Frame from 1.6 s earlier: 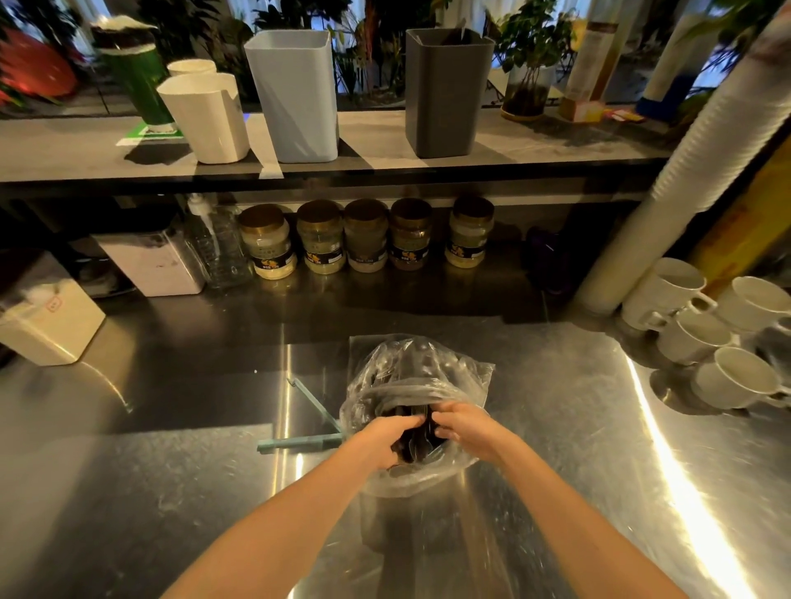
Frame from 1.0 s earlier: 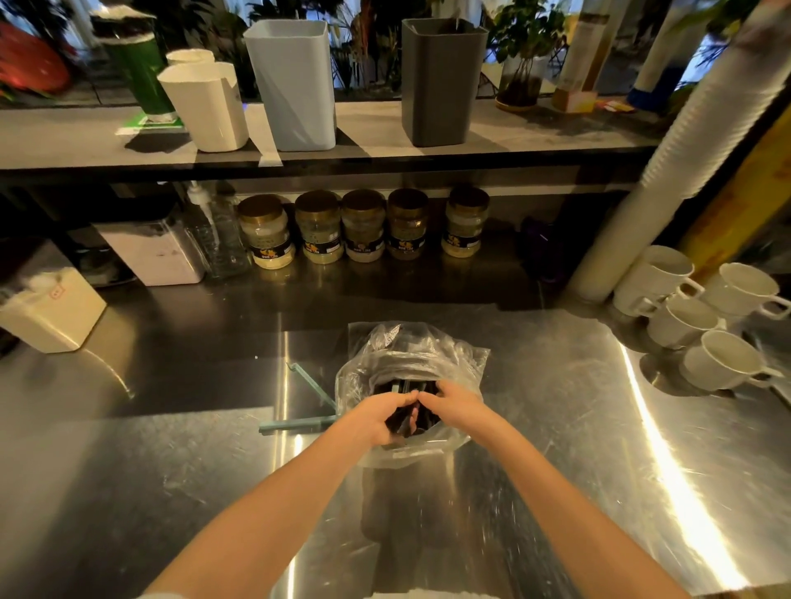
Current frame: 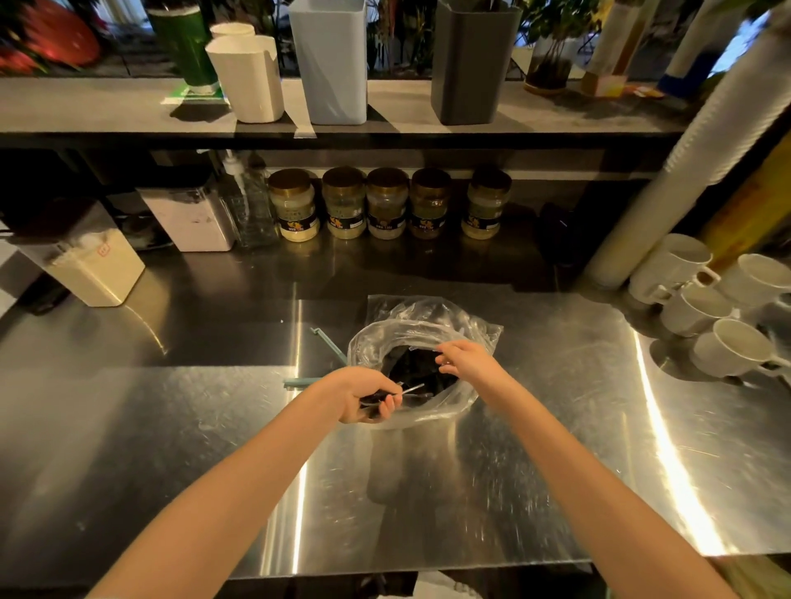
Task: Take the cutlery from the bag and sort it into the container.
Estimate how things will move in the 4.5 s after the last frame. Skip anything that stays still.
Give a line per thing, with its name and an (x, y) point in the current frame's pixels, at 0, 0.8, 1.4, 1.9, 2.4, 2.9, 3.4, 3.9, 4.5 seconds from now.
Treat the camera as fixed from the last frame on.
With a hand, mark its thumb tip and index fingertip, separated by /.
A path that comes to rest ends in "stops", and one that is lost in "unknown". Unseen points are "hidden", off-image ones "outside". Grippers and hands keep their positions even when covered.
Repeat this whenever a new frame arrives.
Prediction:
small bunch of black plastic forks: (389, 393) (363, 341) (354, 266) (420, 270) (423, 262) (489, 250) (437, 283) (445, 274) (454, 292)
bunch of black plastic knives: hidden (376, 344) (367, 268) (425, 275) (430, 262) (495, 248) (449, 283) (457, 272) (467, 294)
bunch of clear plastic spoons: (405, 392) (361, 365) (357, 298) (370, 288) (382, 278) (392, 269) (411, 274) (421, 270) (414, 267)
left hand: (398, 397)/(400, 400) (359, 368)/(356, 375) (360, 305)/(355, 311) (418, 308)/(411, 315) (414, 303)/(414, 303) (394, 293)/(409, 293) (410, 298)/(429, 291) (415, 285)/(424, 295) (389, 261)/(398, 274)
right hand: (440, 346)/(435, 350) (441, 296)/(427, 299) (436, 276)/(407, 285) (414, 253)/(389, 253) (415, 246)/(407, 249) (482, 225)/(476, 229) (409, 274)/(410, 283) (420, 264)/(423, 270) (438, 260)/(428, 274)

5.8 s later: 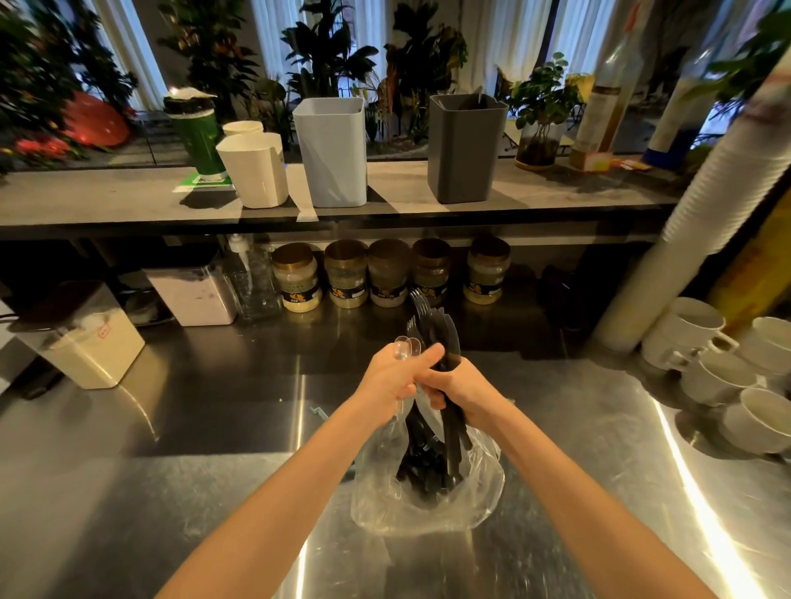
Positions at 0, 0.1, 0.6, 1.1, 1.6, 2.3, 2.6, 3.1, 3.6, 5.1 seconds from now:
small bunch of black plastic forks: (442, 373) (441, 373) (423, 371) (421, 379) (415, 362) (405, 344) (414, 354) (410, 353) (409, 336) (373, 186)
bunch of black plastic knives: (454, 385) (453, 386) (452, 389) (453, 389) (452, 393) (460, 406) (458, 393) (460, 394) (458, 393) (409, 246)
bunch of clear plastic spoons: (405, 356) (406, 354) (395, 350) (402, 352) (388, 342) (378, 325) (394, 342) (383, 332) (380, 332) (352, 172)
left hand: (436, 349)/(425, 356) (439, 356)/(424, 351) (421, 352)/(418, 353) (432, 355)/(425, 363) (417, 341)/(407, 352) (402, 317)/(393, 330) (419, 342)/(409, 355) (408, 327)/(410, 333) (401, 323)/(393, 332) (378, 178)/(372, 182)
right hand: (410, 371)/(412, 377) (408, 380)/(409, 380) (424, 367)/(405, 368) (412, 375)/(408, 379) (424, 356)/(402, 374) (420, 381)/(410, 405) (421, 373)/(423, 388) (418, 372)/(411, 391) (414, 375)/(409, 391) (375, 226)/(362, 242)

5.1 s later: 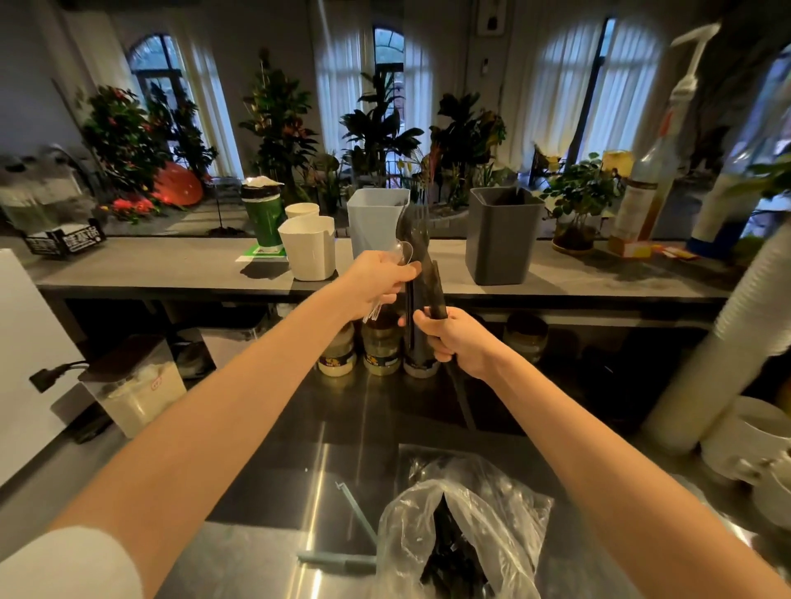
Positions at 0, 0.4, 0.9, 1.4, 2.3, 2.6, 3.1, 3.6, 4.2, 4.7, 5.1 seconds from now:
small bunch of black plastic forks: (414, 278) (382, 218) (369, 139) (397, 207) stops
bunch of black plastic knives: (445, 333) (426, 269) (415, 169) (426, 185) (485, 211) (500, 209) (539, 139) (504, 197) stops
bunch of clear plastic spoons: (395, 264) (365, 202) (354, 124) (370, 154) (425, 267) (422, 237) (465, 187) (466, 159) (442, 173) (317, 198) (269, 189)
left hand: (419, 270)/(414, 274) (385, 209)/(384, 214) (367, 129)/(362, 133) (374, 157)/(363, 169) (425, 235)/(439, 239) (431, 229)/(430, 229) (476, 181)/(488, 194) (479, 147)/(490, 163) (455, 152)/(470, 170) (312, 191)/(319, 193) (266, 179)/(267, 184)
right hand: (413, 314)/(401, 328) (389, 250)/(389, 257) (385, 146)/(387, 155) (420, 159)/(410, 148) (461, 207)/(446, 201) (485, 220)/(472, 200) (527, 137)/(529, 135) (496, 181)/(511, 182) (444, 206)/(439, 216) (324, 226)/(328, 233) (274, 211)/(283, 215)

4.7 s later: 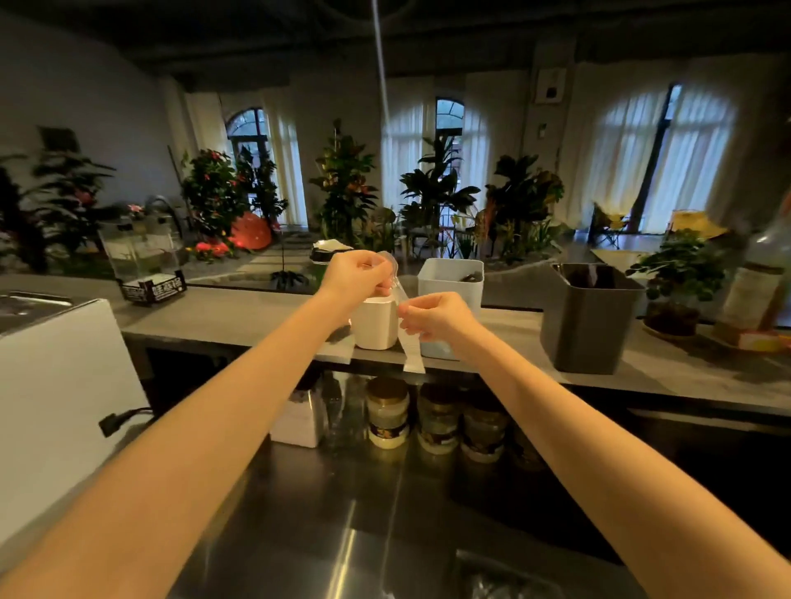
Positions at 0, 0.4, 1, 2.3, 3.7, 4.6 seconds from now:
clear plastic cutlery bag: (507, 580) (507, 580) (507, 580) outside outside outside
bunch of clear plastic spoons: (392, 277) (340, 259) hidden hidden hidden hidden
left hand: (387, 269)/(394, 273) (339, 250)/(340, 255) (366, 269)/(363, 270) outside outside outside
right hand: (396, 307)/(399, 312) (342, 280)/(351, 283) (374, 278)/(384, 273) outside outside outside

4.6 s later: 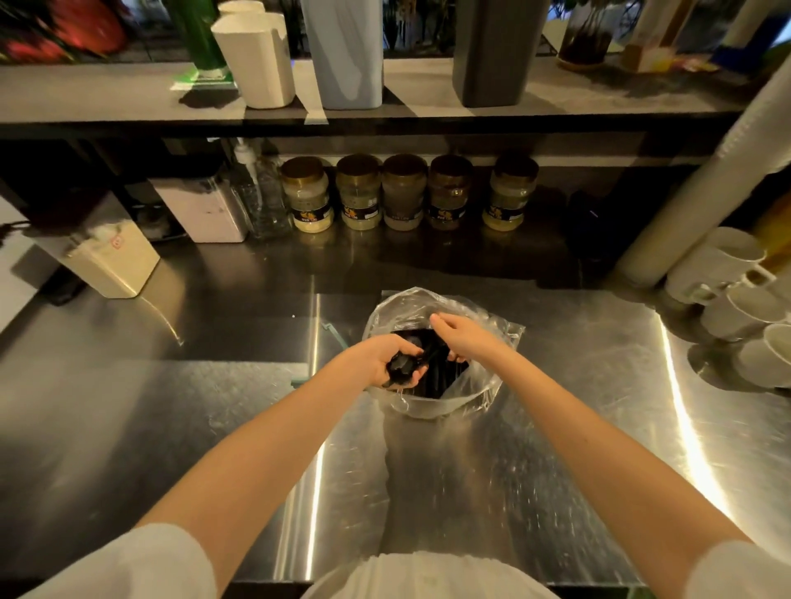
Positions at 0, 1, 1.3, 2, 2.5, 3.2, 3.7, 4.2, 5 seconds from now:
large bunch of black plastic cutlery: (410, 364) (412, 360) (411, 368) (414, 333) (450, 268) (481, 269) (522, 274) (531, 269) (511, 294)
few clear plastic spoons: hidden hidden (348, 411) (315, 395) (383, 364) (448, 358) (431, 322) (486, 248) (494, 268)
left hand: (420, 359)/(424, 362) (415, 366)/(412, 370) (411, 379)/(410, 384) (404, 354)/(405, 363) (455, 296)/(461, 303) (480, 306)/(482, 308) (436, 319)/(442, 320) (468, 230)/(473, 233) (519, 285)/(511, 274)
right hand: (432, 315)/(430, 317) (444, 303)/(443, 320) (447, 284)/(434, 303) (509, 276)/(470, 298) (455, 258)/(419, 278) (460, 265)/(456, 270) (498, 265)/(495, 267) (496, 282)/(497, 281) (480, 305)/(481, 297)

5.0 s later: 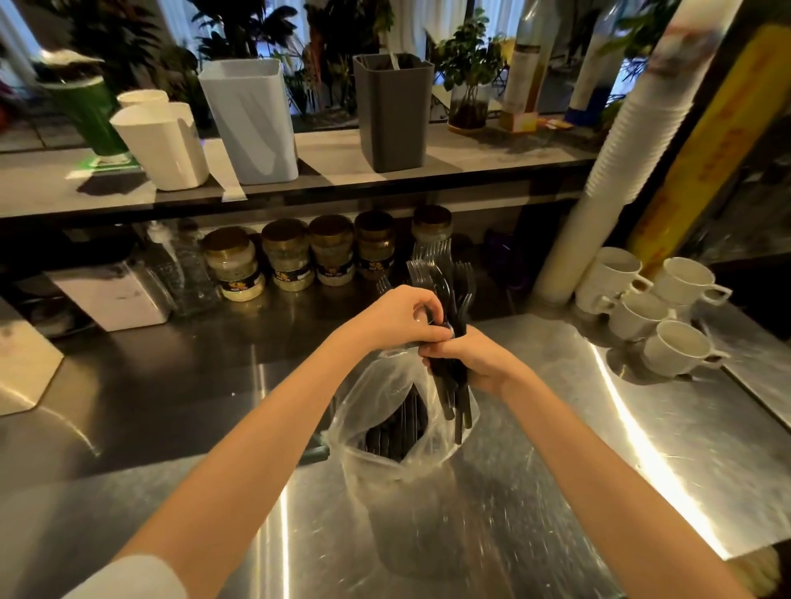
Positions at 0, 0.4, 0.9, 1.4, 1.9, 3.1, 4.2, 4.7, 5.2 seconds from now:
few clear plastic spoons: (426, 319) (423, 323) (409, 282) (374, 303) (375, 346) (384, 350) (381, 331) (377, 339) (385, 331)
single black plastic fork: hidden hidden hidden hidden hidden (402, 321) (402, 305) (384, 307) (393, 316)
left hand: (452, 331)/(443, 322) (436, 324)/(435, 326) (407, 269)/(413, 276) (372, 276)/(378, 272) (422, 324)/(419, 320) (398, 296)/(399, 303) (412, 292)/(407, 290) (388, 296)/(369, 277) (412, 292)/(411, 319)
right hand: (421, 355)/(420, 348) (409, 355)/(403, 346) (414, 340)/(405, 331) (421, 337)/(409, 322) (427, 336)/(405, 333) (427, 329)/(412, 319) (412, 334)/(408, 339) (430, 323)/(420, 323) (417, 325)/(404, 323)

